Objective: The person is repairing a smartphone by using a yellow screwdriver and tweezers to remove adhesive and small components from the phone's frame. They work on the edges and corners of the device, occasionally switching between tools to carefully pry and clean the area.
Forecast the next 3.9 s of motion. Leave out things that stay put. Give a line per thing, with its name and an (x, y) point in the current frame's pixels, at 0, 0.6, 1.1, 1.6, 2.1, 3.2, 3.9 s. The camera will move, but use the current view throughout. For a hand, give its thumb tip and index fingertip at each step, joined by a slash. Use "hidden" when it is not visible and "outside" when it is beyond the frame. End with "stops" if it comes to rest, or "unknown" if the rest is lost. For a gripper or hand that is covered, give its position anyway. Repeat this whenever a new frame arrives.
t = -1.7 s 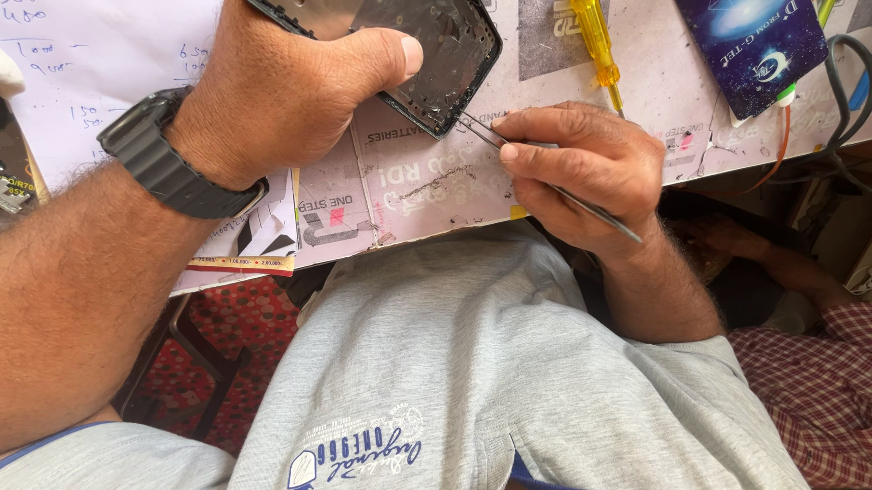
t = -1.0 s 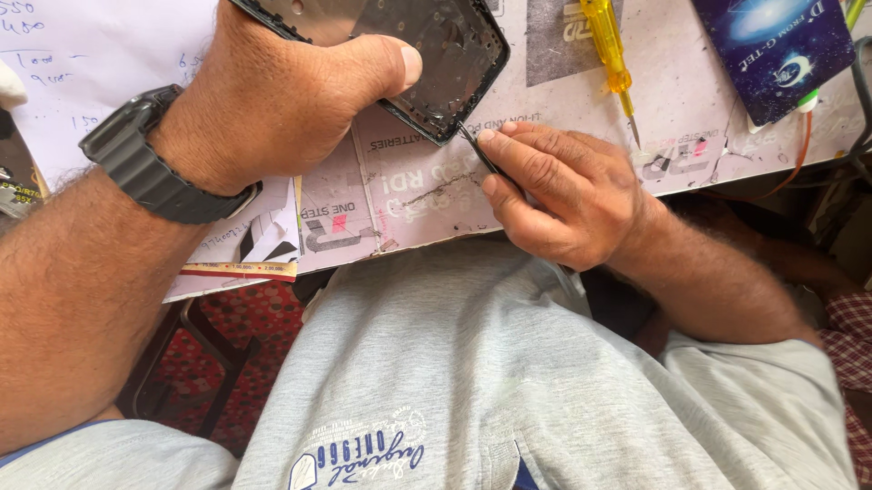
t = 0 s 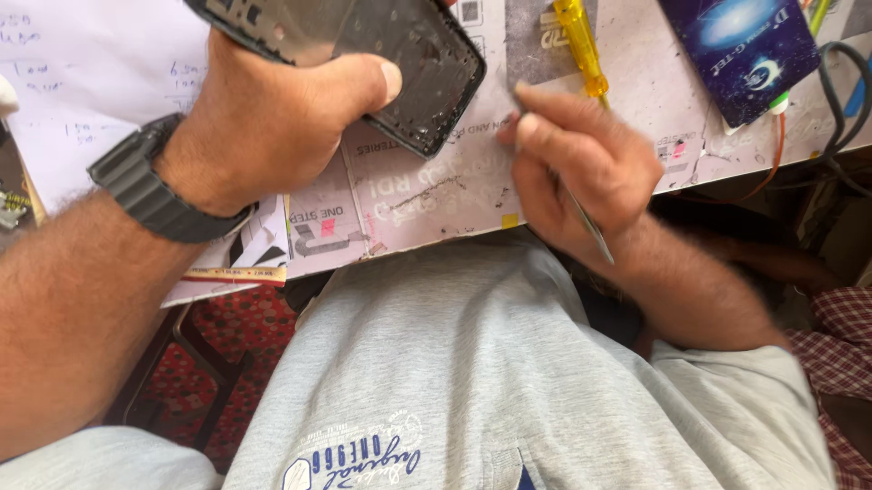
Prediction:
black smartphone frame: (347, 38) (351, 48) (359, 51) (353, 52) (362, 47) (370, 48) (381, 48)
metal tweezers: (572, 201) (555, 187) (562, 170) (561, 177) (569, 155) (560, 152) (566, 163)
left hand: (383, 74)/(386, 58) (392, 86)/(393, 59) (396, 87)/(398, 61) (396, 88)/(412, 47) (391, 89)/(407, 57) (395, 87)/(393, 67) (398, 91)/(382, 88)
right hand: (516, 134)/(521, 130) (497, 171)/(517, 163) (510, 157)/(520, 159) (505, 166)/(523, 157) (514, 153)/(528, 151) (496, 154)/(514, 154) (498, 163)/(522, 154)

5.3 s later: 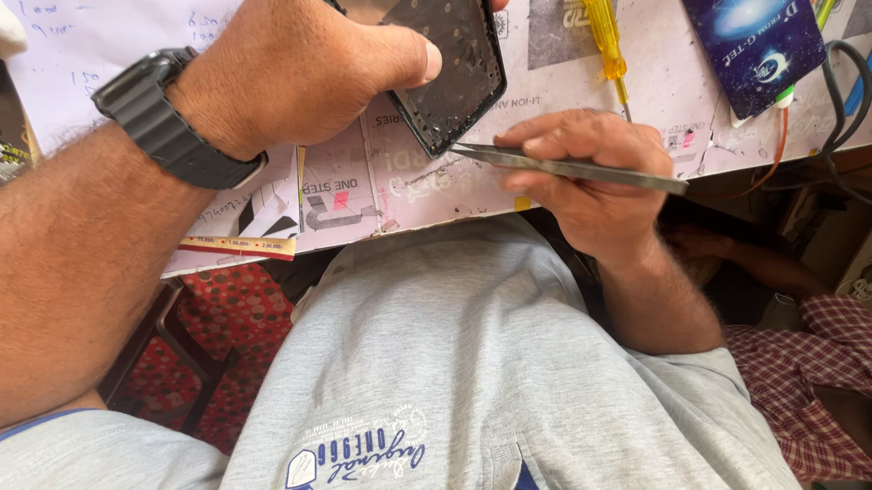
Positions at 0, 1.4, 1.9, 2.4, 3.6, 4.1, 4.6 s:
black smartphone frame: (409, 20) (526, 17) outside outside outside outside outside
metal tweezers: (570, 169) hidden (505, 176) (619, 183) outside (654, 24) (791, 107)
left hand: (423, 71)/(409, 56) outside unknown
right hand: (513, 179)/(536, 152) (584, 32)/(571, 54) (520, 179)/(507, 164) (575, 193)/(532, 194) outside outside (765, 80)/(687, 83)

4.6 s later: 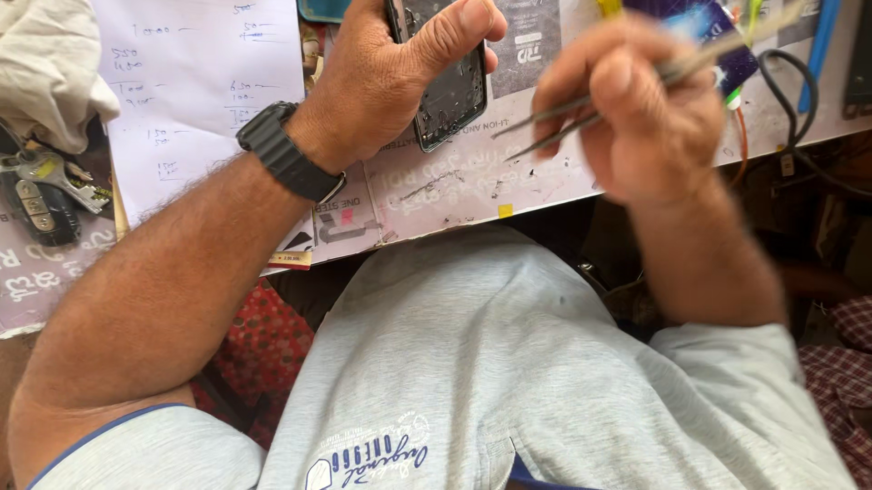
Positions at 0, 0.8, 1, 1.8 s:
black smartphone frame: (436, 34) (439, 13) (446, 24) (475, 54)
metal tweezers: (647, 79) (575, 89) (596, 81) (609, 118)
left hand: (475, 22)/(489, 34) (463, 58)/(482, 4) (465, 72)/(468, 30) (525, 148)/(506, 128)
right hand: (617, 64)/(570, 79) (551, 88)/(544, 94) (570, 79)/(563, 86) (573, 116)/(570, 122)

